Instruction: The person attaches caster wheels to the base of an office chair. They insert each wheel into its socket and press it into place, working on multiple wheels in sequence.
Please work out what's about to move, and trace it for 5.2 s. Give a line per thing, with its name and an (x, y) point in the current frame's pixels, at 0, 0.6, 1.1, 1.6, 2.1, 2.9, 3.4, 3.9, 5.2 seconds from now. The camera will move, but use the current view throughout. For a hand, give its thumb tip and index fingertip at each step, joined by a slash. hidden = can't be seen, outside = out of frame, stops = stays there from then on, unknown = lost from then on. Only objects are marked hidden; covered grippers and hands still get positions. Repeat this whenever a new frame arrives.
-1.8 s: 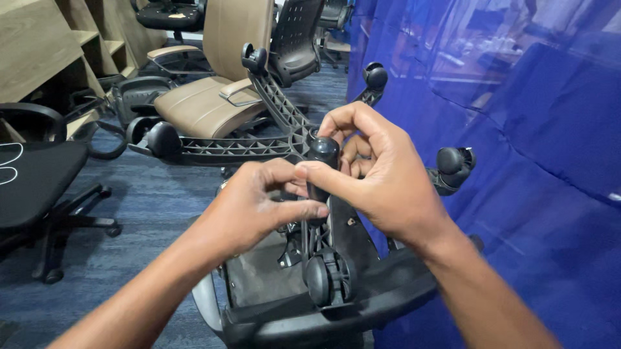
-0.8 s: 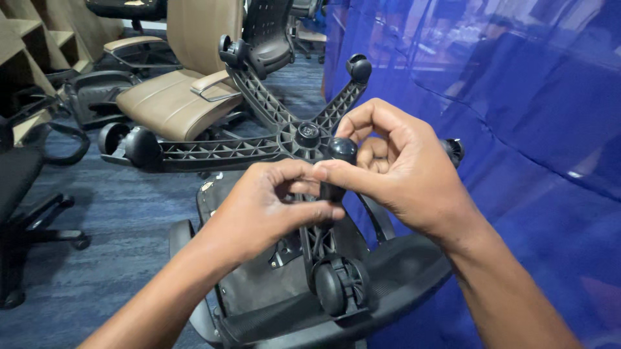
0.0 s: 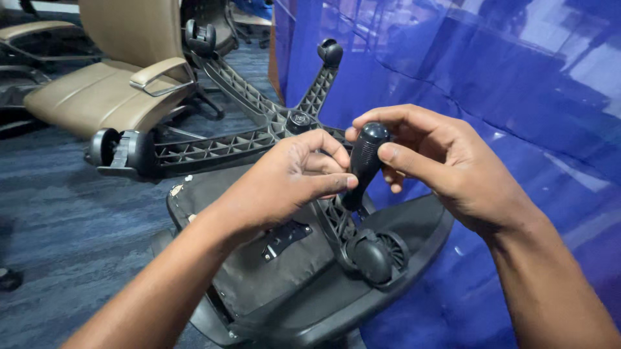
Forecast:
black-handled screwdriver: (364, 165) (375, 175) (393, 178) (401, 172) (402, 174) (414, 179) (406, 171) (386, 179) (391, 171)
left hand: (356, 181)/(350, 169) (365, 201)/(357, 182) (395, 214)/(398, 175) (391, 196)/(388, 174) (392, 198)/(388, 178) (405, 199)/(395, 183) (400, 189)/(390, 165) (367, 188)/(365, 167) (431, 182)/(403, 143)
right hand: (382, 155)/(362, 130) (373, 178)/(377, 138) (405, 177)/(389, 146) (430, 161)/(396, 141) (429, 167)/(395, 147) (446, 174)/(415, 146) (434, 169)/(413, 143) (407, 179)/(391, 141) (376, 218)/(361, 199)

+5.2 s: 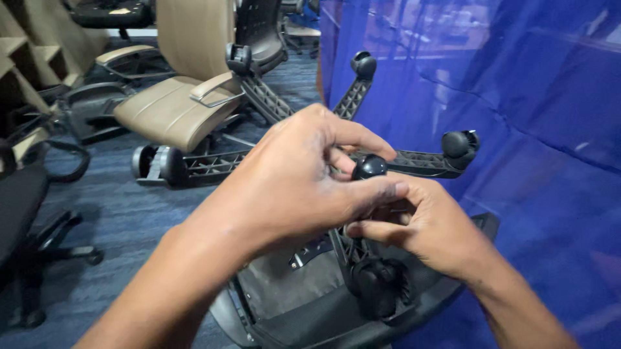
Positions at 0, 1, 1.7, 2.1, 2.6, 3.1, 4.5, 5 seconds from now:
black-handled screwdriver: (367, 179) (351, 184) (337, 183) (345, 193) (347, 184) (351, 185) (342, 180) (340, 185)
left hand: (390, 192)/(374, 153) (363, 156)/(353, 140) (358, 176)/(348, 158) (360, 190)/(363, 166) (362, 181)/(378, 155) (371, 184)/(378, 119) (358, 163)/(346, 124) (372, 161)/(356, 132)
right hand: (357, 225)/(346, 205) (347, 218)/(342, 211) (341, 215)/(340, 208) (342, 230)/(319, 211) (349, 218)/(322, 201) (352, 220)/(333, 205) (330, 205)/(340, 180) (327, 213)/(347, 209)

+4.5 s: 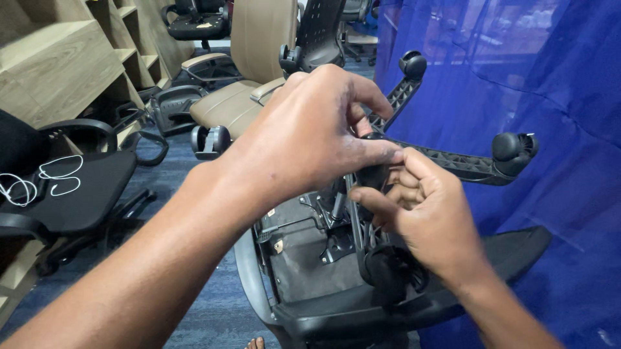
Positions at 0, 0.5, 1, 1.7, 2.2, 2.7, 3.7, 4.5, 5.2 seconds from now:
left hand: (388, 153)/(379, 116) (400, 150)/(387, 122) (400, 160)/(409, 140) (382, 159)/(384, 138) (385, 160)/(388, 132) (372, 152)/(376, 134) (397, 158)/(393, 132) (378, 161)/(396, 136) (370, 156)/(399, 140)
right hand: (359, 197)/(372, 175) (356, 205)/(377, 205) (355, 203)/(368, 198) (358, 212)/(370, 194) (355, 206)/(374, 187) (350, 201)/(377, 187) (367, 197)/(351, 194) (348, 199)/(373, 174) (363, 199)/(360, 181)

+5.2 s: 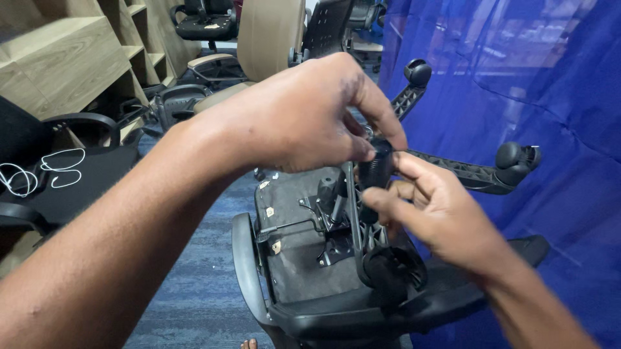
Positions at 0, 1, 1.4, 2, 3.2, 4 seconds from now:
left hand: (383, 157)/(413, 141) (404, 157)/(409, 139) (381, 155)/(371, 144) (381, 155)/(373, 140) (391, 151)/(391, 134) (395, 145)/(395, 125)
right hand: (371, 200)/(368, 182) (359, 201)/(377, 174) (383, 198)/(370, 183) (380, 201)/(364, 185) (376, 200)/(367, 193) (367, 204)/(379, 202)

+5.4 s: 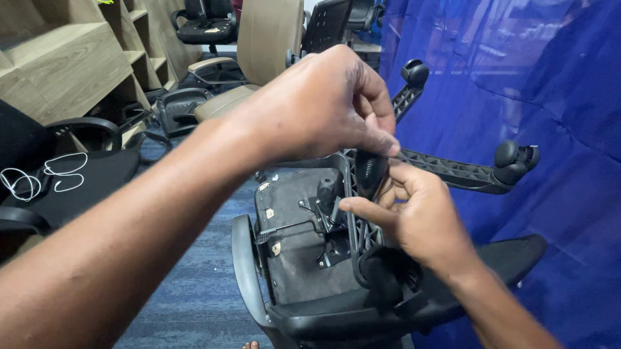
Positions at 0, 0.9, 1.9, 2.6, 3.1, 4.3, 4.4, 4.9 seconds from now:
left hand: (389, 150)/(378, 138) (384, 140)/(372, 129) (370, 158)/(412, 154) (382, 154)/(382, 149) (373, 161)/(369, 143) (386, 162)/(375, 143) (389, 165)/(400, 139) (375, 160)/(378, 140)
right hand: (347, 208)/(377, 206) (357, 210)/(355, 200) (366, 204)/(369, 178) (370, 212)/(358, 190) (361, 202)/(372, 187) (357, 204)/(367, 197) (364, 206)/(360, 192) (368, 211)/(357, 198)

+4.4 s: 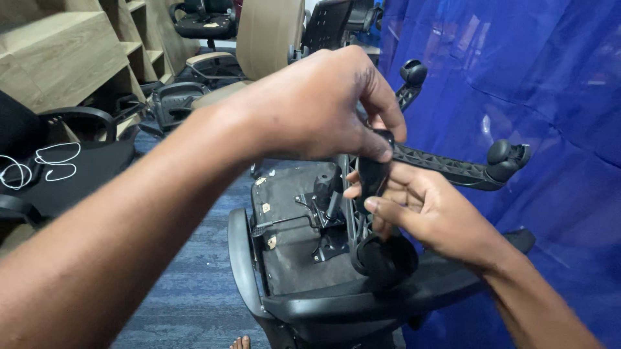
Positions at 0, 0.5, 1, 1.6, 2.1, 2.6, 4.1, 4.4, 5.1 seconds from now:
black-handled screwdriver: (374, 171) (372, 172) (378, 172) (376, 171) (377, 171) (380, 169) (388, 178) (387, 177) (383, 172)
left hand: (390, 159)/(402, 134) (376, 154)/(380, 134) (388, 155)/(385, 144) (385, 158)/(390, 138) (374, 153)/(371, 136) (392, 145)/(371, 132) (399, 166)/(423, 144) (401, 158)/(410, 140) (383, 165)/(427, 147)
right hand: (364, 201)/(361, 187) (368, 206)/(357, 192) (373, 205)/(362, 177) (370, 200)/(366, 173) (373, 204)/(363, 183) (363, 199)/(366, 188) (388, 203)/(383, 176) (395, 202)/(387, 185) (387, 209)/(392, 203)

